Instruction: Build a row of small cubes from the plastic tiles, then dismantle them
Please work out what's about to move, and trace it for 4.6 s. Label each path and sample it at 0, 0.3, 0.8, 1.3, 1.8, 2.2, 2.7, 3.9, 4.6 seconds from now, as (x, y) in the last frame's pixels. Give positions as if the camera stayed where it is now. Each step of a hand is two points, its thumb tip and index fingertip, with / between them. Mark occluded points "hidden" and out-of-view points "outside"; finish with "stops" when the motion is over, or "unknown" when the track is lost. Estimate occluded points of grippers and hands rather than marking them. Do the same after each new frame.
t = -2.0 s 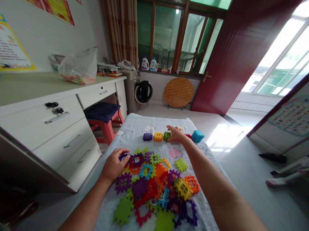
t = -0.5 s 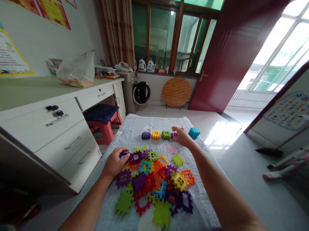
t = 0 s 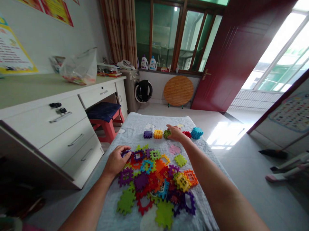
green window tile: (155, 155) (155, 155) (155, 155) (155, 155) (155, 155) (156, 154) (169, 132) stops
solid lime green tile: (181, 160) (181, 160) (181, 160) (181, 160) (181, 160) (181, 160) (181, 160) (178, 156) (172, 153)
right hand: (169, 137)/(166, 127) (169, 137)/(166, 125) (170, 136)/(167, 123) (180, 160)/(177, 155) (180, 157)/(176, 152) (158, 161)/(154, 148) (170, 136)/(168, 129) (179, 162)/(175, 152) (173, 156)/(172, 149)

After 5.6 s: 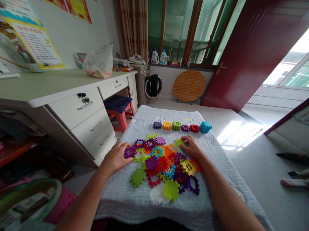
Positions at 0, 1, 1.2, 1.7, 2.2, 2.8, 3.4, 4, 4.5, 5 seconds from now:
light purple tile: (160, 141) (163, 139) (163, 139) (170, 135) (173, 137) (173, 138) (172, 138) (186, 126) stops
purple window tile: (129, 152) (140, 142) stops
left hand: (131, 157)/(131, 149) (163, 144)/(162, 136) (162, 145)/(162, 136) (169, 141)/(169, 132) (172, 141)/(172, 132) (162, 141)/(163, 132) (142, 137)/(143, 134) stops
right hand: (181, 145)/(180, 140) (182, 145)/(181, 140) (182, 145)/(181, 140) (184, 143)/(182, 139) (185, 148)/(179, 138) (178, 142)/(175, 134) (174, 144)/(168, 134) (187, 132)/(183, 122) stops

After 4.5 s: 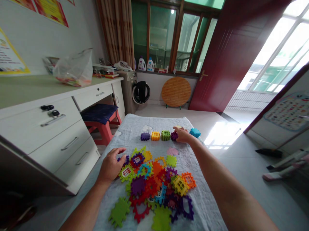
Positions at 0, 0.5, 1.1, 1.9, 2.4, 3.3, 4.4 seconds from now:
green tile with white window: (127, 173) (127, 173) (127, 173) (127, 173) (130, 177) (154, 153) (171, 153)
solid lime green tile: (171, 160) (171, 160) (171, 160) (171, 155) (171, 154) (172, 154) (171, 156)
left hand: (125, 154)/(126, 150) (125, 154)/(126, 150) (128, 155)/(129, 154) (126, 157)/(128, 154) (122, 191)/(129, 184) (152, 155)/(152, 152) (127, 154)/(128, 150)
right hand: (178, 140)/(173, 128) (177, 141)/(171, 129) (176, 139)/(173, 127) (173, 159)/(170, 150) (172, 158)/(171, 151) (171, 154)/(170, 149) (171, 149)/(169, 145)

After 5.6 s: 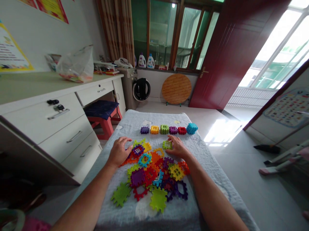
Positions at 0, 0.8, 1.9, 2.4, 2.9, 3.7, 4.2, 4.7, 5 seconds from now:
green tile with white window: (168, 145) (170, 146) (136, 130) stops
solid lime green tile: (167, 146) (170, 147) (136, 131) (137, 131) hidden hidden hidden hidden hidden
dark purple frame tile: (138, 151) (138, 151) (138, 151) (138, 151) (138, 151) (137, 150) (128, 142) (130, 146) (131, 148)
left hand: (131, 145)/(132, 141) (166, 151)/(169, 145) (132, 134)/(137, 129) (132, 134)/(136, 129) (132, 134)/(137, 125) (138, 156)/(140, 145) (131, 149)/(132, 139) (130, 152)/(135, 141) (136, 152)/(136, 140)
right hand: (168, 150)/(166, 136) (177, 142)/(176, 136) stops

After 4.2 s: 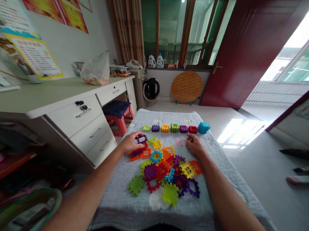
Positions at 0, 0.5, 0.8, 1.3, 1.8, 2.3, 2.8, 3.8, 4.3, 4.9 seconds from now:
dark purple frame tile: (141, 139) (142, 143) (144, 144) (139, 146) (134, 148) (143, 150) (145, 150) (145, 147) (146, 144) (157, 126)
left hand: (143, 145)/(144, 136) (143, 147)/(147, 138) (148, 148)/(147, 137) (140, 141)/(143, 139) (137, 151)/(136, 141) (145, 154)/(144, 149) (148, 143)/(145, 144) (145, 153)/(144, 145) (147, 148)/(145, 142) (156, 130)/(157, 124)

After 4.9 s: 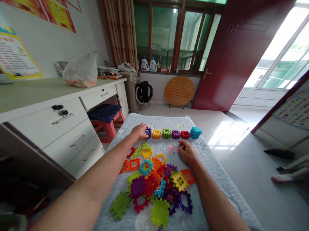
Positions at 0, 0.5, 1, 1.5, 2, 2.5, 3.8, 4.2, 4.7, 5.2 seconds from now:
red tile with white window: (131, 152) (131, 152) (131, 152) (131, 152) (127, 152) hidden (128, 153) (129, 149) (170, 152) (170, 151)
left hand: (147, 137)/(148, 130) (146, 139)/(149, 131) (145, 139)/(149, 130) (130, 153)/(134, 147) (128, 157)/(130, 147) (140, 150)/(140, 144) (127, 158)/(133, 148) (133, 153)/(133, 143) (171, 152)/(171, 141) (136, 157)/(135, 149)
right hand: (180, 148)/(178, 143) (180, 149)/(178, 143) (180, 149)/(178, 143) (180, 149)/(178, 143) (180, 149)/(178, 143) (180, 149)/(178, 143) (181, 149)/(178, 144) (181, 149)/(178, 143) (179, 148)/(176, 143) (172, 156)/(168, 147)

